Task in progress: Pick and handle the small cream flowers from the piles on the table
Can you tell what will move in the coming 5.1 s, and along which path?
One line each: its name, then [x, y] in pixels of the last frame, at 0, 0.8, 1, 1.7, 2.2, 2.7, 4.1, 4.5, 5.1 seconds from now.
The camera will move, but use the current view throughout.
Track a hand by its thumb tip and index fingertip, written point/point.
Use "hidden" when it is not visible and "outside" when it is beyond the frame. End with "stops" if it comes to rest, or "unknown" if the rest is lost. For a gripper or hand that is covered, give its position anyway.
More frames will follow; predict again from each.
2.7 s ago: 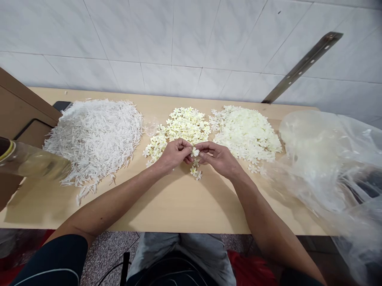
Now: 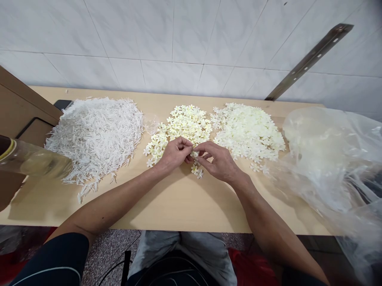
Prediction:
small cream flower: [195, 153] [195, 148] [190, 149] [200, 152] [200, 148] [202, 150] [197, 149] stops
left hand: [195, 148]/[192, 146] [193, 148]/[193, 146] [190, 147]/[191, 144] [202, 149]/[198, 150] [199, 149]/[198, 150] [204, 152]/[199, 150] [195, 148]/[196, 147] [196, 148]/[196, 148] [198, 143]/[194, 145]
right hand: [198, 157]/[194, 152] [203, 146]/[202, 149] [208, 142]/[207, 145] [200, 145]/[201, 149] [203, 143]/[203, 149] [203, 144]/[204, 149] [196, 150]/[199, 150] [199, 148]/[200, 152] [208, 142]/[208, 147]

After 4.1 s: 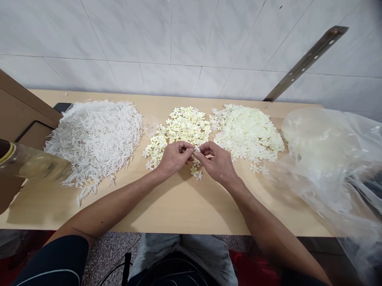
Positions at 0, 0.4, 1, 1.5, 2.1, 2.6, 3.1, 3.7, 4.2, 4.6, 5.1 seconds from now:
left hand: [194, 149]/[195, 149] [195, 149]/[195, 150] [197, 145]/[193, 147] [192, 148]/[193, 144] [198, 149]/[194, 148] [192, 154]/[188, 156] [193, 146]/[191, 145] [195, 146]/[193, 145] [195, 145]/[194, 146] stops
right hand: [195, 152]/[198, 151] [198, 149]/[199, 153] [207, 144]/[206, 148] [231, 135]/[232, 132] [165, 123]/[166, 128] [145, 128]/[148, 124] [140, 105]/[144, 107] [192, 150]/[192, 151] [198, 150]/[200, 158] [199, 147]/[201, 154] [207, 145]/[207, 150]

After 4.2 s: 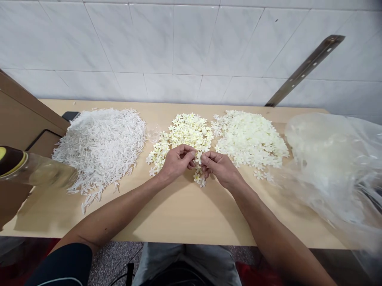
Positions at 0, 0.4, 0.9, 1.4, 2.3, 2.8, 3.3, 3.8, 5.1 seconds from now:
small cream flower: [199, 156] [199, 157] [198, 155] [202, 160] [198, 161] [195, 156] [195, 156] [197, 155] [200, 166]
left hand: [197, 152]/[196, 153] [198, 152]/[197, 154] [198, 151]/[196, 155] [201, 153]/[198, 157] [200, 154]/[196, 159] [194, 148]/[194, 155] [194, 147]/[195, 154] [195, 149]/[195, 156] [200, 160]/[198, 162]
right hand: [200, 157]/[203, 164] [202, 154]/[203, 161] [210, 152]/[209, 156] [206, 154]/[204, 167] [198, 157]/[201, 164] [202, 158]/[203, 161] [204, 157]/[207, 168] [205, 157]/[205, 162] [209, 149]/[209, 158]

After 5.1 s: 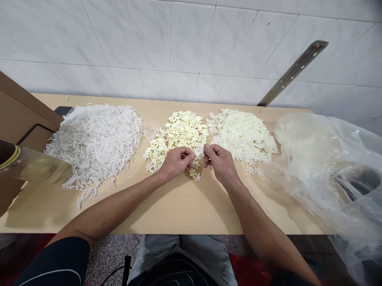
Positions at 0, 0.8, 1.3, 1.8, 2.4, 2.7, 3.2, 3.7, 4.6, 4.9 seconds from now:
small cream flower: hidden hidden hidden hidden [196, 159] [196, 159] [200, 156] [197, 152] [197, 152] [212, 151]
left hand: [196, 155]/[194, 158] [194, 155]/[191, 156] [195, 156]/[192, 157] [195, 155]/[191, 156] [196, 156]/[194, 158] [195, 157]/[193, 159] [195, 152]/[193, 156] [198, 155]/[195, 153] [190, 149]/[189, 151] [188, 146]/[186, 148]
right hand: [205, 144]/[205, 154] [218, 139]/[217, 149] [215, 143]/[216, 151] [222, 146]/[223, 148] [196, 156]/[198, 162] [197, 155]/[199, 161] [202, 150]/[205, 162] [201, 149]/[203, 164] [202, 151]/[204, 160] [216, 145]/[217, 150]

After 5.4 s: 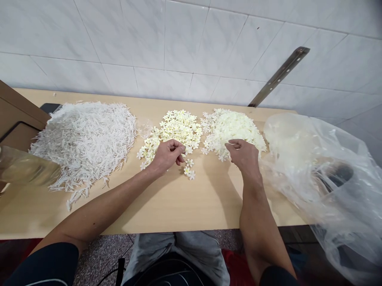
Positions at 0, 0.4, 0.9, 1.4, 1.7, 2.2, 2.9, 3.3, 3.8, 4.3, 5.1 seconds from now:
left hand: [187, 147]/[184, 149] [190, 150]/[187, 153] [189, 150]/[186, 153] [187, 147]/[186, 152] [186, 147]/[185, 150] [187, 146]/[185, 150] [190, 152]/[188, 151] [192, 152]/[189, 154] [194, 151]/[189, 154] [192, 153]/[187, 157] [192, 152]/[191, 150]
right hand: [227, 143]/[228, 143] [192, 152]/[191, 156] [188, 152]/[191, 159] [189, 150]/[192, 159] [190, 150]/[192, 158] [192, 150]/[196, 159] [193, 147]/[196, 161] [193, 147]/[193, 159] [193, 146]/[188, 150] [196, 145]/[197, 151] [222, 137]/[227, 141]

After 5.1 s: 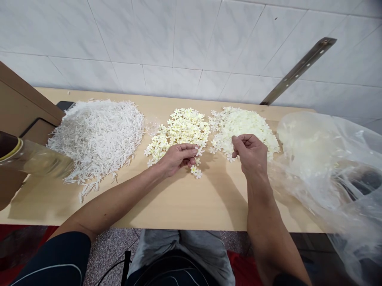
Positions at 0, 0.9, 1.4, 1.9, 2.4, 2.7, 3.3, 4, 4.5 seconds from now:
small cream flower: [198, 173] [198, 173] [198, 173] [198, 173] [195, 160] [198, 158] [197, 156] hidden hidden
left hand: [200, 151]/[198, 149] [200, 154]/[196, 151] [193, 148]/[191, 147] [200, 164]/[198, 164] [190, 166]/[192, 164] [190, 162]/[191, 164] [196, 152]/[192, 155] [199, 165]/[199, 165] [196, 164]/[199, 162]
right hand: [232, 137]/[236, 141] [200, 154]/[203, 157] [246, 139]/[244, 143] [247, 137]/[245, 136] [197, 162]/[193, 159] [199, 160]/[200, 157] [198, 154]/[198, 157] [246, 141]/[247, 136] [259, 141]/[258, 141]

